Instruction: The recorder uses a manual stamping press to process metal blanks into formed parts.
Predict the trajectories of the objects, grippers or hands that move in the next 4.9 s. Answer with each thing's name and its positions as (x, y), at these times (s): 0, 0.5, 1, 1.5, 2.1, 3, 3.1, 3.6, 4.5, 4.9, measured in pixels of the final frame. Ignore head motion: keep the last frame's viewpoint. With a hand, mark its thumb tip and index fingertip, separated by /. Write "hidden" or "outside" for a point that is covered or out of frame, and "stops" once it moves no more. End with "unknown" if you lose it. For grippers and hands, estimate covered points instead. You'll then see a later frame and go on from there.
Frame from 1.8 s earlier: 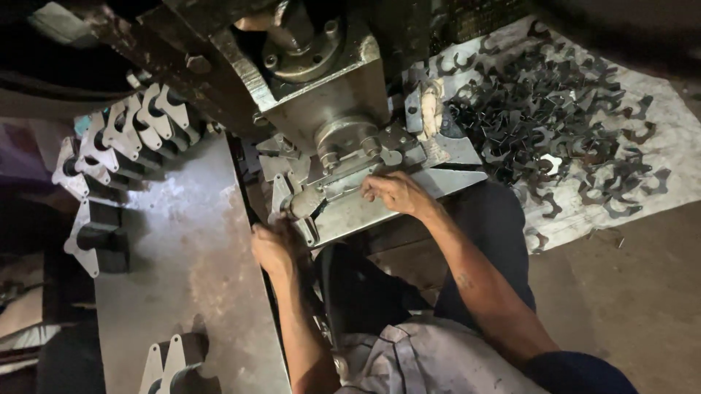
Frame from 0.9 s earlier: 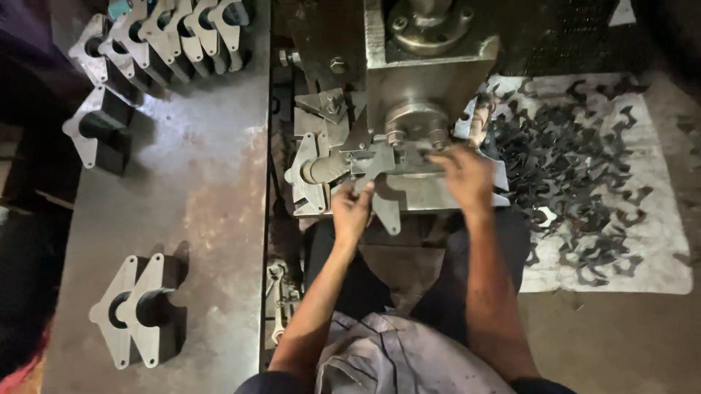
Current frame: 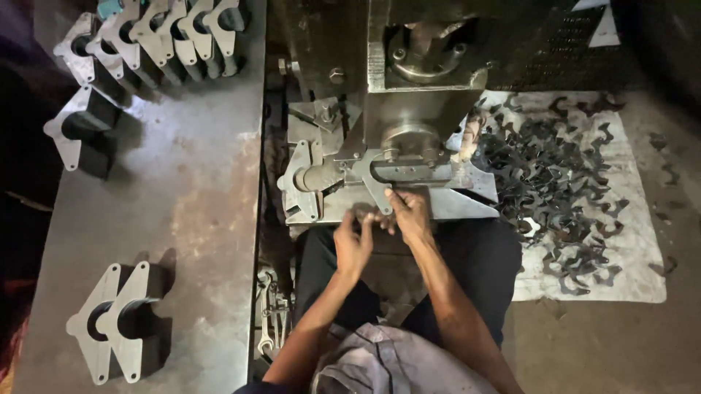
flat notched steel blank: (367, 176) (393, 181) (415, 171) (424, 173) (427, 173) hidden hidden hidden hidden hidden
flat notched steel blank: (290, 182) (290, 182) (290, 182) (298, 176) (294, 182) (302, 173) (303, 171) (298, 176) (378, 179) (374, 179)
left hand: (369, 214)/(364, 214) (378, 187)/(382, 171) (393, 202)/(400, 202) (317, 196)/(305, 189) (288, 192)/(277, 201) (290, 179)/(284, 185) (291, 180)/(286, 187) (300, 187)/(282, 180) (383, 242)/(380, 242) (374, 227)/(372, 226)
right hand: (387, 192)/(381, 198) (424, 187)/(412, 182) (420, 201)/(405, 186) (416, 193)/(412, 186) (420, 179)/(430, 164) (419, 205)/(411, 205) (408, 208)/(400, 210) (401, 211)/(395, 210) (391, 195)/(386, 206) (389, 194)/(383, 202)

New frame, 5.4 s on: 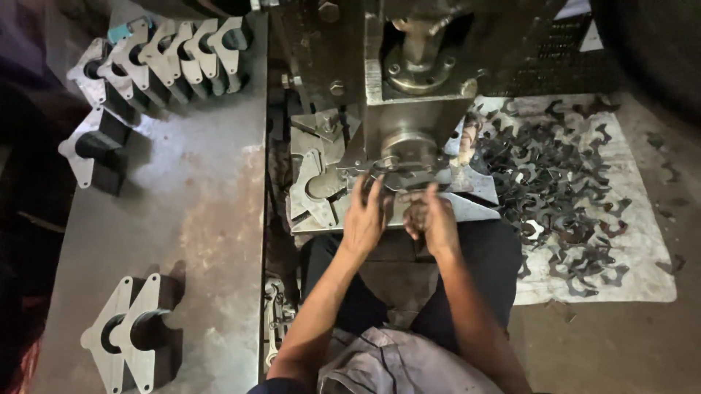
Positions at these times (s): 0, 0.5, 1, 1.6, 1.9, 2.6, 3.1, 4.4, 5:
flat notched steel blank: (383, 175) (395, 181) (419, 178) (415, 172) hidden hidden hidden hidden hidden
flat notched steel blank: (300, 190) (300, 190) (300, 190) (298, 185) (310, 192) (363, 185) (361, 180) (402, 176) (403, 178)
left hand: (382, 204)/(378, 179) (382, 187)/(389, 185) (330, 197)/(328, 195) (294, 190)/(279, 203) (307, 201)/(299, 206) (361, 179)/(356, 193) (359, 216)/(356, 219) (369, 208)/(378, 208) (297, 191)/(276, 199)
right hand: (432, 188)/(400, 201) (403, 211)/(398, 208) (408, 194)/(406, 192) (409, 188)/(425, 166) (433, 179)/(429, 169) (379, 202)/(374, 210) (378, 195)/(371, 205) (400, 196)/(391, 190) (393, 196)/(393, 189)

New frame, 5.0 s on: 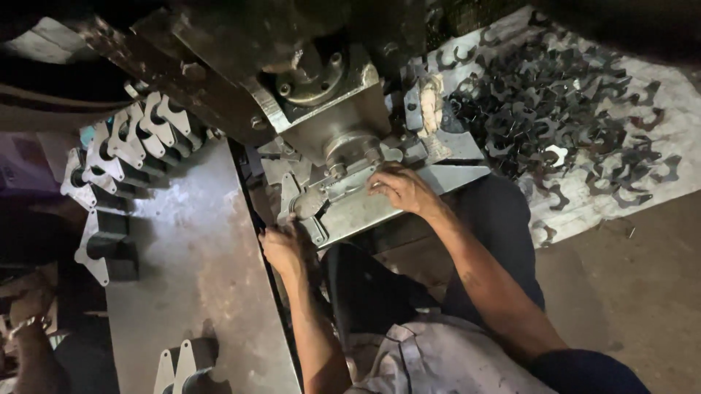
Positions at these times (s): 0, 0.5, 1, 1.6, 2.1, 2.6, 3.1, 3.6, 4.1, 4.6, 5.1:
flat notched steel blank: (377, 171) (391, 152) hidden hidden hidden hidden hidden hidden hidden hidden hidden
flat notched steel blank: (287, 208) (287, 207) (341, 189) (338, 187) (344, 186) (341, 197) (375, 172) (372, 172) hidden hidden hidden
flat notched steel blank: hidden hidden (284, 220) (284, 220) (284, 220) (284, 220) (284, 220) (285, 209) (293, 211) (339, 208) (333, 189)
left hand: (293, 217)/(278, 232) (287, 220)/(277, 229) (340, 188)/(339, 202) (342, 201)/(340, 208) (351, 206)/(334, 190) (347, 194)/(347, 193) (330, 216)/(331, 213) (286, 215)/(276, 230) (281, 213)/(277, 224) (330, 194)/(327, 204) (331, 198)/(334, 207)
right hand: (374, 191)/(370, 185) (400, 167)/(389, 157) (374, 198)/(370, 210) (360, 198)/(361, 209) (400, 159)/(369, 193) (380, 216)/(373, 214) (376, 190)/(368, 190) (370, 190)/(366, 184) (402, 163)/(388, 150) (364, 201)/(364, 218) (357, 198)/(357, 208)

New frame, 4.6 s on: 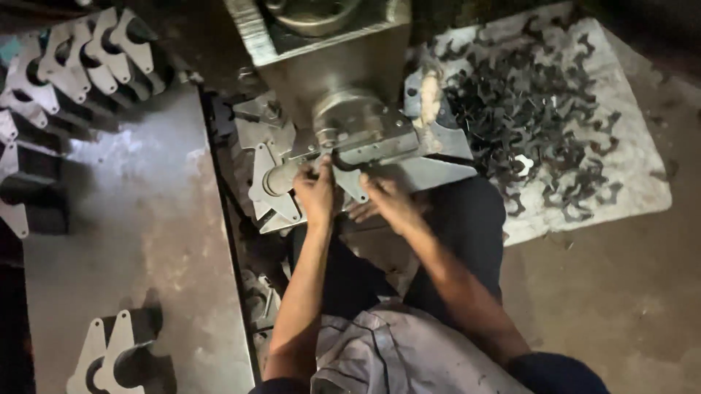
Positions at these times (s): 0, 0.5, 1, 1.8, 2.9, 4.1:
flat notched steel blank: (334, 175) (332, 154) (341, 152) (373, 145) (387, 130) hidden
flat notched steel blank: (261, 189) (261, 189) (261, 189) (261, 189) (270, 171) (324, 160)
left hand: (326, 159)/(320, 168) (328, 163)/(329, 173) (344, 195)/(329, 182) (359, 172)/(364, 162) (269, 176)/(259, 187) (327, 167)/(324, 172)
right hand: (363, 173)/(358, 191) (355, 169)/(351, 179) (382, 155)/(356, 185) (380, 163)/(370, 159) (382, 137)/(399, 110) (354, 166)/(349, 174)

